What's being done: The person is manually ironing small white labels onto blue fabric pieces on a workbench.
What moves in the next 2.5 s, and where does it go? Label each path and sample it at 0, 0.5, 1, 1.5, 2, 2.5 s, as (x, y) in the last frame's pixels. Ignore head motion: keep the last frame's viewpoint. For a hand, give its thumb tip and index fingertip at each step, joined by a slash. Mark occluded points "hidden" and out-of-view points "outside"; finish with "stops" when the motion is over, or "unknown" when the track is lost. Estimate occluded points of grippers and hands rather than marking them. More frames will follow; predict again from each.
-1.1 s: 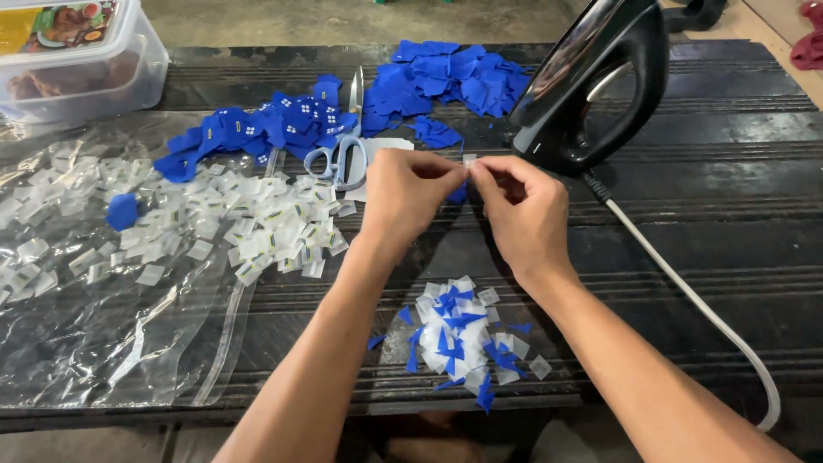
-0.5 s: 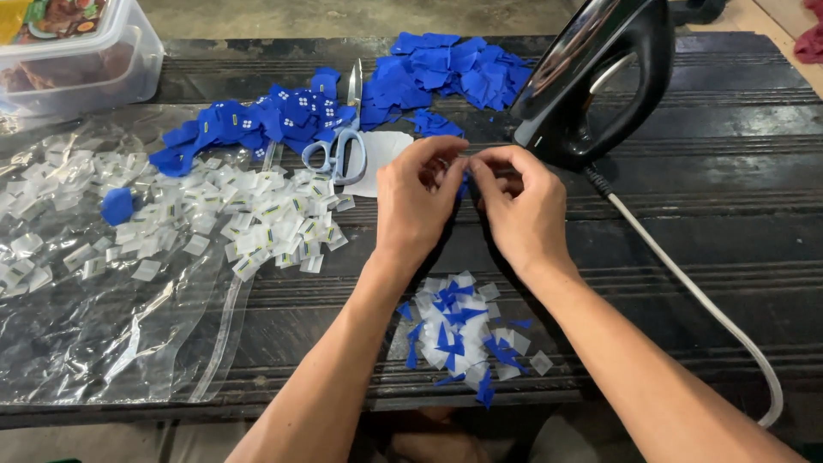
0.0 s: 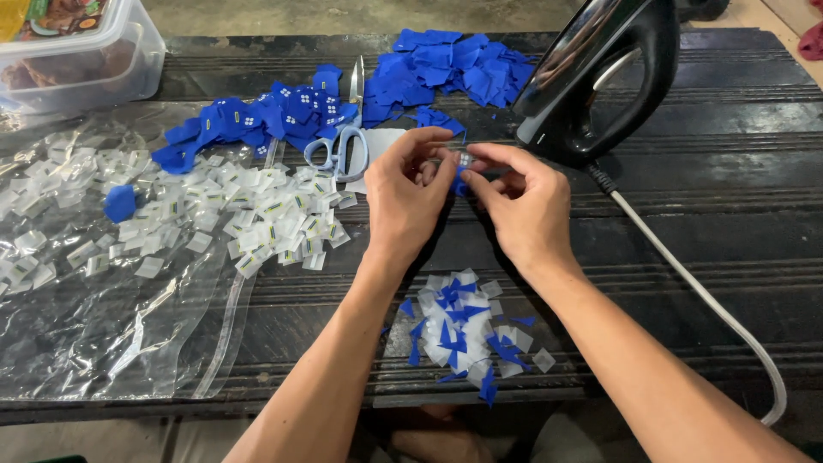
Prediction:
left hand: (450, 156)/(451, 138) (445, 150)/(445, 134) (452, 185)/(442, 178) (453, 184)/(444, 178) (455, 185)/(445, 178) (453, 183)/(449, 172)

